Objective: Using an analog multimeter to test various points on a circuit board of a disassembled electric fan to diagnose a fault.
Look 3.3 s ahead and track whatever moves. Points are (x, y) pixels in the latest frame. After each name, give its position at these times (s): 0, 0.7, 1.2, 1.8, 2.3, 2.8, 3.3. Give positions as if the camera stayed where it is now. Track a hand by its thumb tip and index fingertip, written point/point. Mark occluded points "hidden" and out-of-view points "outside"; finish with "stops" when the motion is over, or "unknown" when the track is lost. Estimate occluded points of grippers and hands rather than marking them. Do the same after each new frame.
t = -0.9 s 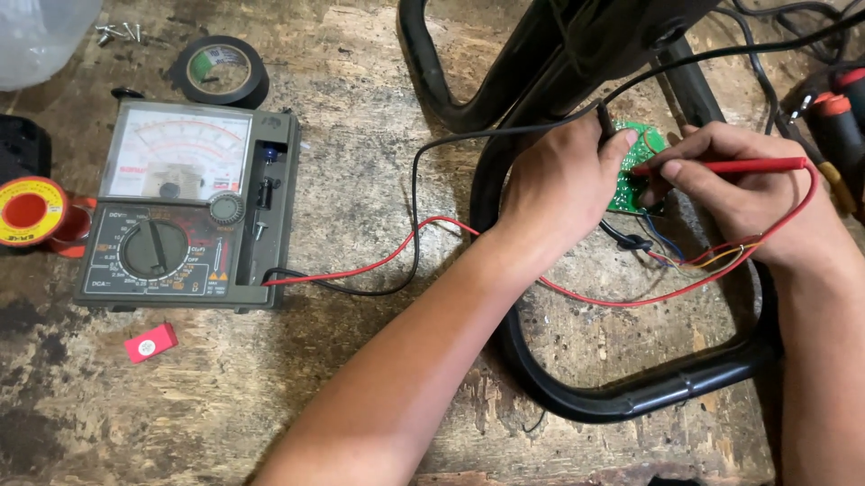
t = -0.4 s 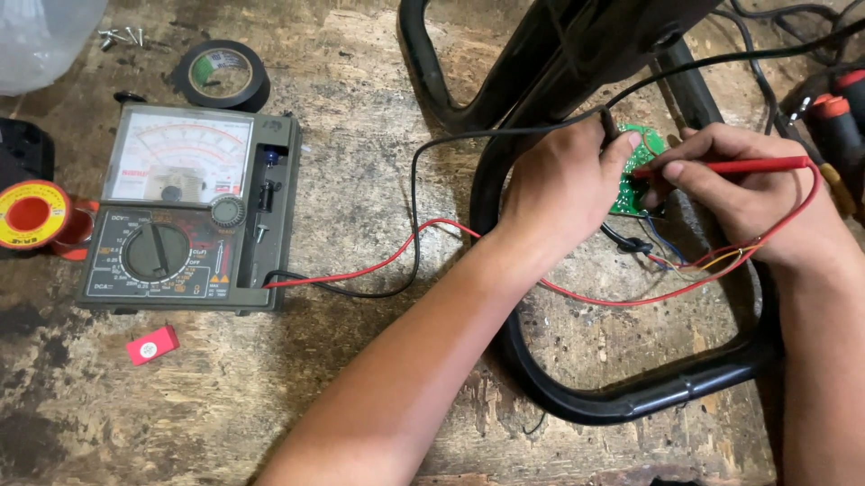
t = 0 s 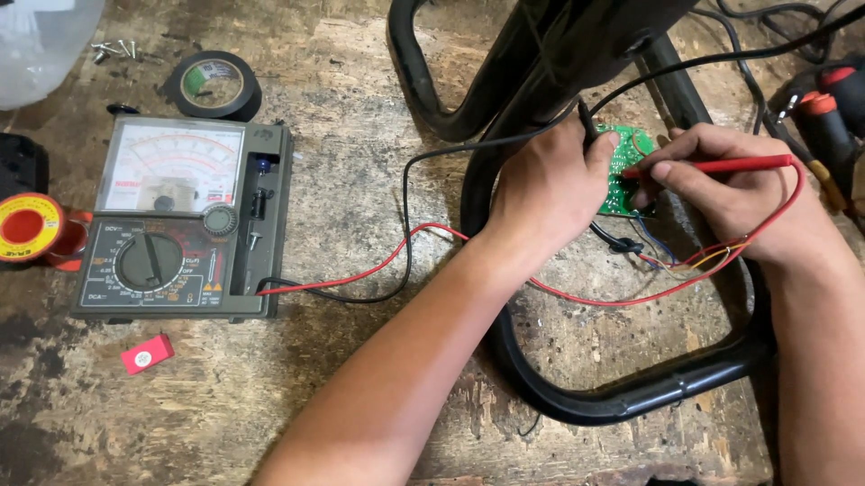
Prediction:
red multimeter probe: (712, 166) (713, 165) (764, 158) (767, 166) (830, 147) (853, 187) outside
black multimeter probe: (588, 126) (588, 124) (590, 125) (597, 127) (614, 122) (679, 174) hidden
left hand: (615, 133)/(586, 156) (616, 131)/(585, 150) (620, 131)/(595, 153) (632, 131)/(593, 161) (648, 119)/(604, 165) (747, 186)/(688, 137) (320, 482)/(297, 461)
right hand: (650, 168)/(643, 171) (652, 167)/(642, 171) (696, 145)/(690, 166) (724, 145)/(698, 173) (781, 114)/(786, 95) unknown

